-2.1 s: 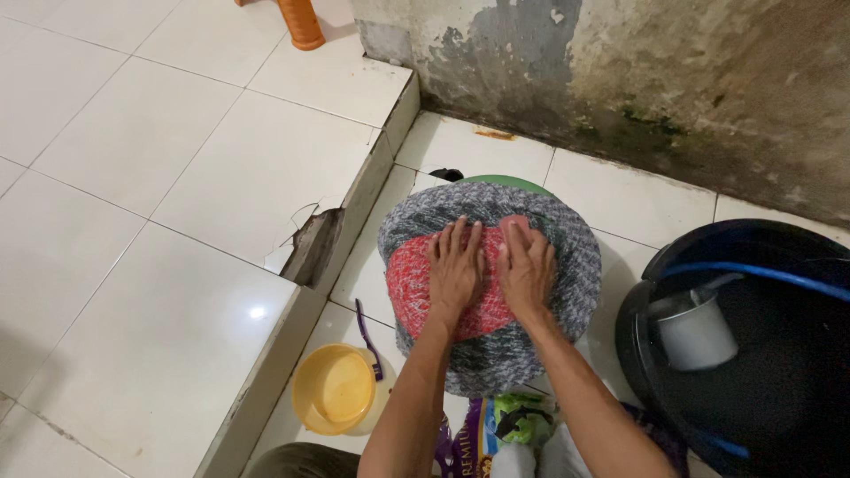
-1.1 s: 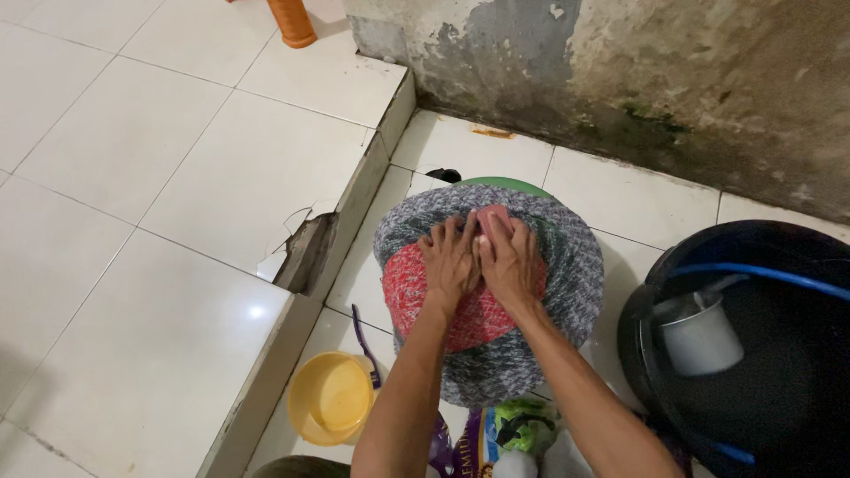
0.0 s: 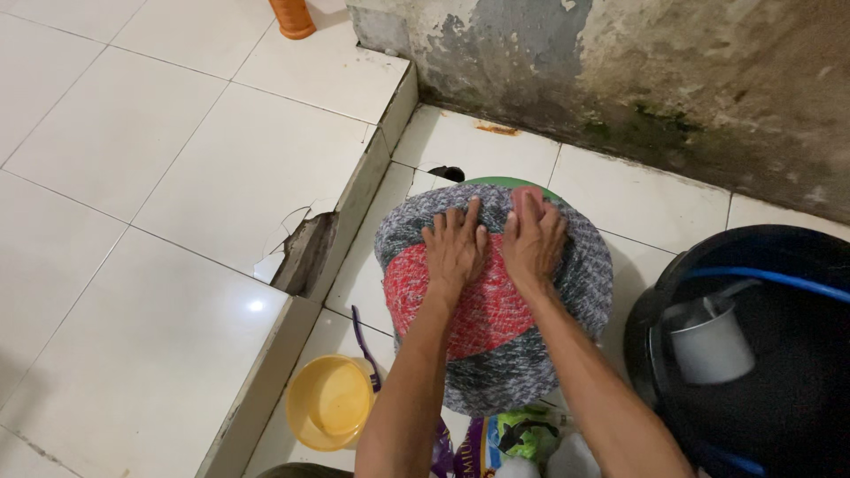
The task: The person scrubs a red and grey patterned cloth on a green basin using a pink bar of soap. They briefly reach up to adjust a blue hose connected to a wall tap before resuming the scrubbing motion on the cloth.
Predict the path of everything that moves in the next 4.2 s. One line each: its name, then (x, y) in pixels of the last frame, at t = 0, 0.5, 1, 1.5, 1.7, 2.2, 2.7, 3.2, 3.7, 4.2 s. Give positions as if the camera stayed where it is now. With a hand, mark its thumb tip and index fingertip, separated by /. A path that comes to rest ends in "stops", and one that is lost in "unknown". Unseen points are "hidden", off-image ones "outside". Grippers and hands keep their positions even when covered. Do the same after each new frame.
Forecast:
pink bar of soap: (529, 202) (519, 196) (494, 192) (521, 196) (513, 209) (527, 214) (529, 224) (521, 220) (515, 223) (552, 211)
left hand: (481, 228)/(473, 197) (482, 226)/(476, 196) (476, 228)/(472, 193) (478, 233)/(489, 203) (489, 236)/(487, 207) (495, 249)/(480, 216) (493, 259)/(479, 224) (488, 262)/(478, 227) (486, 256)/(489, 232) (499, 261)/(489, 231)
right hand: (511, 219)/(526, 193) (505, 214)/(513, 189) (483, 211)/(491, 185) (505, 216)/(514, 189) (500, 231)/(508, 205) (511, 234)/(523, 208) (514, 243)/(526, 217) (507, 237)/(515, 211) (503, 241)/(510, 215) (535, 225)/(550, 198)

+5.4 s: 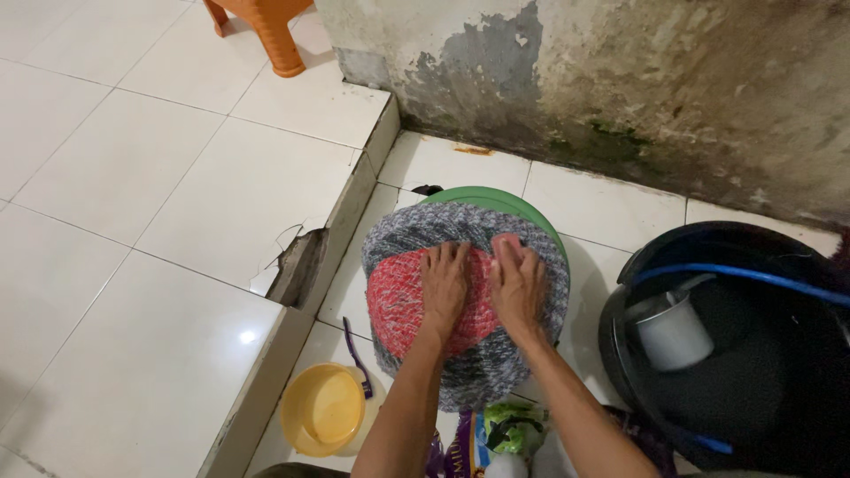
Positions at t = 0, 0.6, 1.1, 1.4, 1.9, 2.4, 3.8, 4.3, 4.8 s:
pink bar of soap: (507, 250) (507, 262) (495, 282) (524, 281) (506, 296) (525, 294) (543, 308) (536, 314) (513, 326)
left hand: (463, 262)/(466, 242) (481, 280)/(469, 252) (476, 295)/(473, 270) (490, 304)/(476, 274) (490, 311)/(486, 288) (496, 321)/(486, 289) (492, 316)/(483, 286) (497, 326)/(485, 299) (491, 322)/(482, 291)
right hand: (494, 266)/(501, 244) (495, 279)/(503, 255) (485, 301)/(494, 275) (511, 299)/(517, 274) (496, 319)/(503, 291) (514, 314)/(521, 287) (529, 324)/(543, 297) (522, 331)/(533, 305) (501, 345)/(510, 317)

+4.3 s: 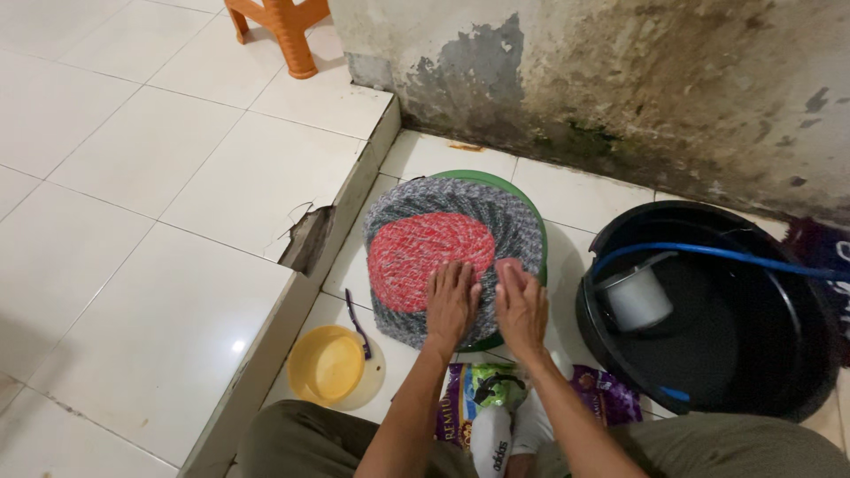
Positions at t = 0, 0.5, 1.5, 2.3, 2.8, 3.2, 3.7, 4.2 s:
pink bar of soap: (510, 274) (490, 283) (493, 276) (502, 260) (524, 252) (507, 251) (521, 244) (537, 239)
left hand: (477, 285)/(466, 263) (472, 285)/(464, 259) (469, 276)/(462, 250) (475, 281)/(475, 248) (489, 269)/(474, 250) (491, 270)/(481, 236) (481, 276)/(469, 241) (479, 276)/(469, 245)
right hand: (498, 289)/(508, 266) (480, 300)/(488, 275) (483, 295)/(489, 270) (491, 278)/(499, 254) (512, 266)/(523, 244) (495, 267)/(503, 247) (509, 260)/(520, 239) (522, 253)/(535, 232)

